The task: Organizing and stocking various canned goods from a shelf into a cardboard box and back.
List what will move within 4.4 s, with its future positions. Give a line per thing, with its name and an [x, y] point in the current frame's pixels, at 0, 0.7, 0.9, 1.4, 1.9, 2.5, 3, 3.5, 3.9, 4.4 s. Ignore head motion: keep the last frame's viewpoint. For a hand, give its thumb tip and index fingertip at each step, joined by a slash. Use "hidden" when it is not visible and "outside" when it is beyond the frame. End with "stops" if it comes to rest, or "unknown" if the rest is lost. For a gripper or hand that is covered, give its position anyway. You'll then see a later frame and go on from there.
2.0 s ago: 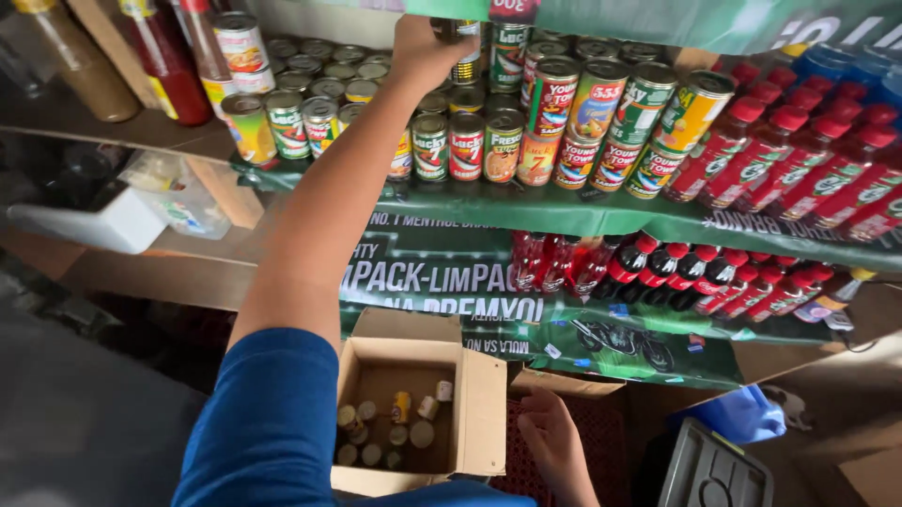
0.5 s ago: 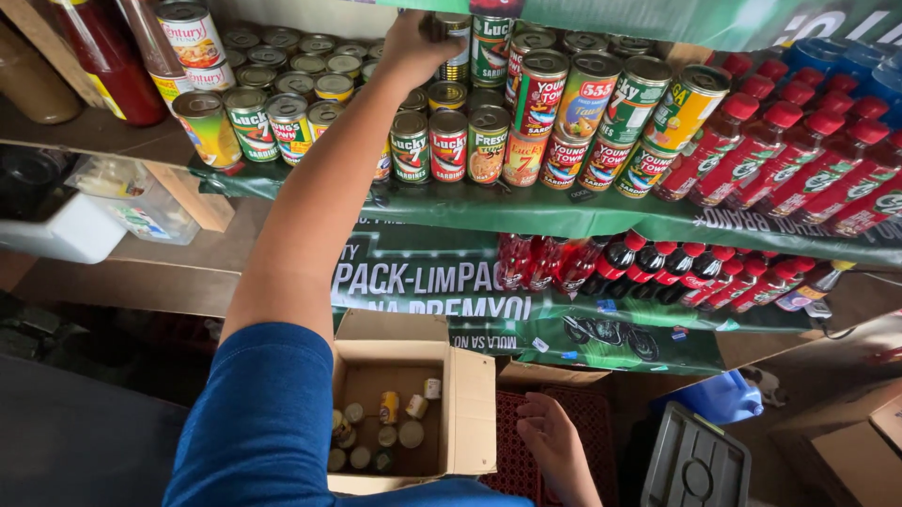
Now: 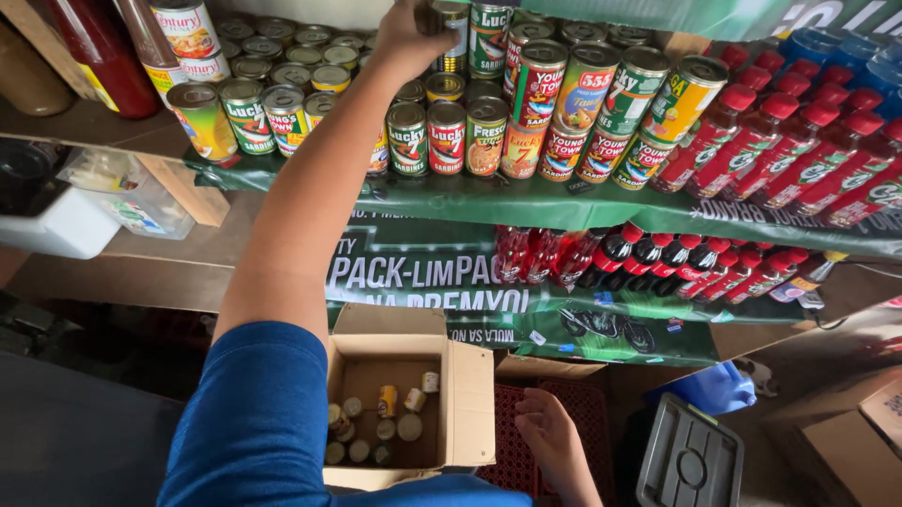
green and yellow Young's Town can: [334, 415] [334, 415] [334, 415] [334, 415] [334, 415] [357, 412] [315, 468] [321, 489] [337, 468] [416, 440]
green, red and white sardine can: [344, 430] [344, 430] [344, 430] [344, 430] [344, 430] [344, 430] [344, 430] [352, 417] [360, 414] [456, 420]
left hand: [457, 36]/[441, 9] [418, 399]/[422, 383] [389, 456]/[387, 440] [349, 481]/[345, 467] [343, 454]/[339, 440] [357, 418]/[335, 397] [328, 463]/[304, 450] [333, 484]/[309, 469] [350, 469]/[329, 447] [429, 450]/[418, 418]
right hand: [519, 422]/[526, 393] [472, 428]/[475, 407] [447, 433]/[450, 411] [392, 430]/[387, 408] [367, 405]/[352, 384] [352, 419]/[354, 405] [361, 408]/[355, 399] [355, 409]/[348, 407] [363, 429]/[361, 395] [469, 421]/[456, 405]

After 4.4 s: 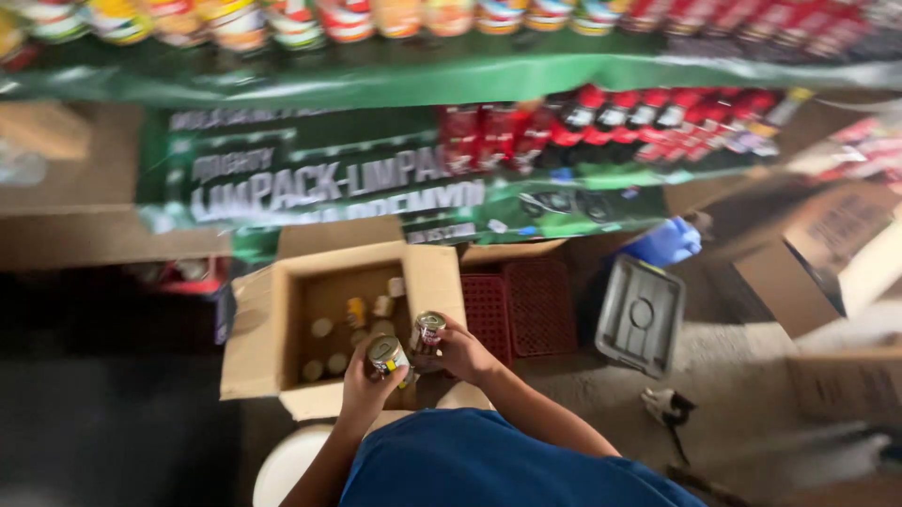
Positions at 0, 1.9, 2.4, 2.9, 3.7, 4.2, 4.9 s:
green and yellow Young's Town can: [388, 359] hidden hidden outside outside outside outside
green, red and white sardine can: [427, 332] [508, 358] [513, 363] [512, 364] [509, 356] stops
right hand: [441, 331]/[425, 317] [505, 368]/[500, 334] [509, 371]/[504, 338] [508, 372]/[503, 339] [507, 365]/[502, 333] stops

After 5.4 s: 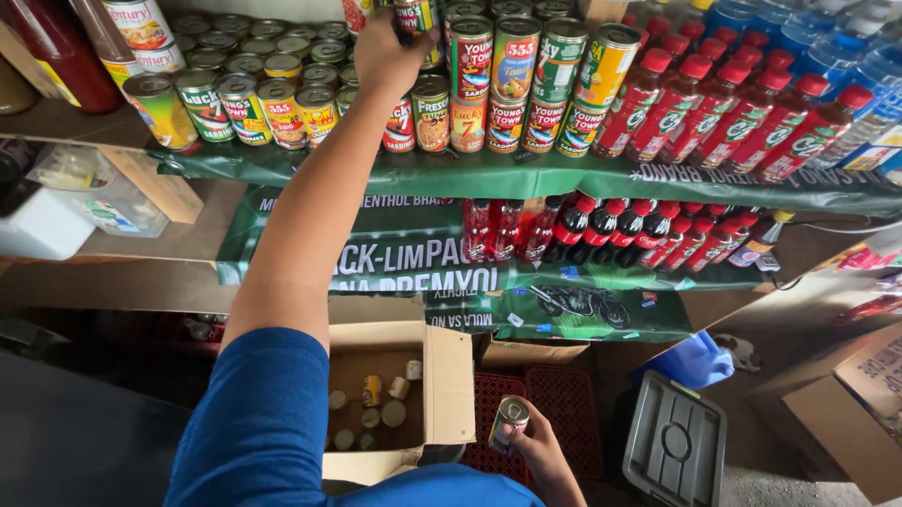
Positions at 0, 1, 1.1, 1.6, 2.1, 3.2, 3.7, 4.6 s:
green and yellow Young's Town can: [414, 17] [426, 33] [427, 32] [426, 27] hidden [438, 32] hidden hidden
green, red and white sardine can: [509, 424] [506, 422] [507, 422] [505, 421] [512, 423] [514, 390] [492, 330] [430, 117]
left hand: [435, 34]/[407, 27] [444, 56]/[415, 27] [444, 57]/[414, 26] [443, 41]/[411, 3] unknown
right hand: [504, 427]/[505, 400] [502, 425]/[501, 400] [501, 425]/[500, 400] [500, 423]/[499, 399] [506, 426]/[507, 400] [511, 398]/[521, 370] [494, 344]/[496, 305] [486, 389]/[475, 372]

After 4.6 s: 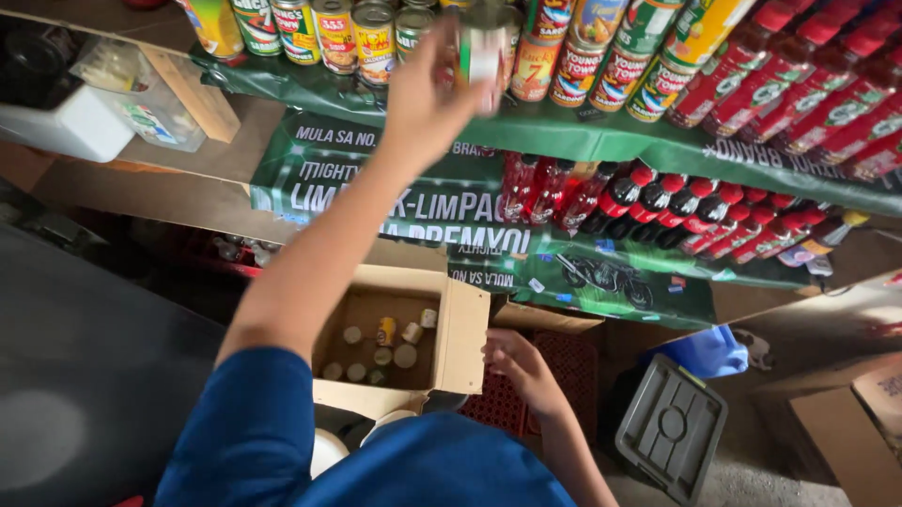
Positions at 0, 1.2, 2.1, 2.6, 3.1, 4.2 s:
green, red and white sardine can: [482, 54] outside outside outside stops
left hand: [485, 88]/[468, 43] outside outside outside [506, 14]/outside [507, 36]/outside
right hand: [497, 354]/[487, 336] [509, 363]/[501, 347] stops

